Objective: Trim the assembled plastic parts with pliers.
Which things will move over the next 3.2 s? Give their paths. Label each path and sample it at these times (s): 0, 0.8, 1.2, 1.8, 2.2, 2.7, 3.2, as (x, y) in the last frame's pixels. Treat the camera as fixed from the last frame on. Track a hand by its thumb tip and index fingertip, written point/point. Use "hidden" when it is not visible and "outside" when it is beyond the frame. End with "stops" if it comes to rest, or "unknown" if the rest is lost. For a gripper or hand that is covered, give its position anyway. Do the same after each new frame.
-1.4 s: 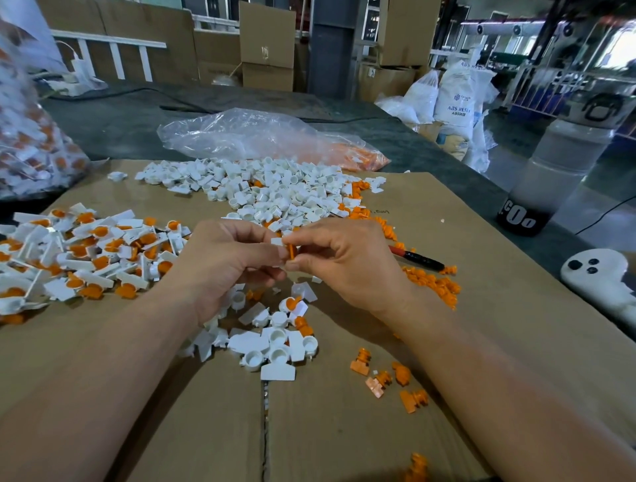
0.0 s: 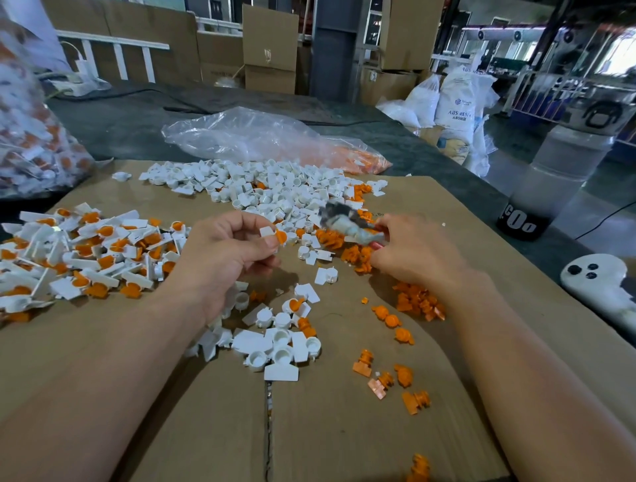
small white and orange plastic part: (274, 235) (258, 213) (255, 214) (250, 217) (244, 214) hidden hidden
pliers with cloth-wrapped handle: (360, 230) (310, 229) (308, 231) (300, 234) (317, 226) (356, 240) (355, 244)
left hand: (279, 242)/(278, 229) (268, 215)/(264, 210) (264, 216)/(262, 215) (258, 224)/(256, 218) (249, 215)/(243, 203) (166, 207)/(168, 195) (166, 213)/(167, 208)
right hand: (372, 248)/(373, 233) (331, 258)/(322, 238) (324, 258)/(323, 253) (309, 257)/(317, 252) (303, 248)/(321, 228) (333, 261)/(363, 238) (330, 268)/(362, 237)

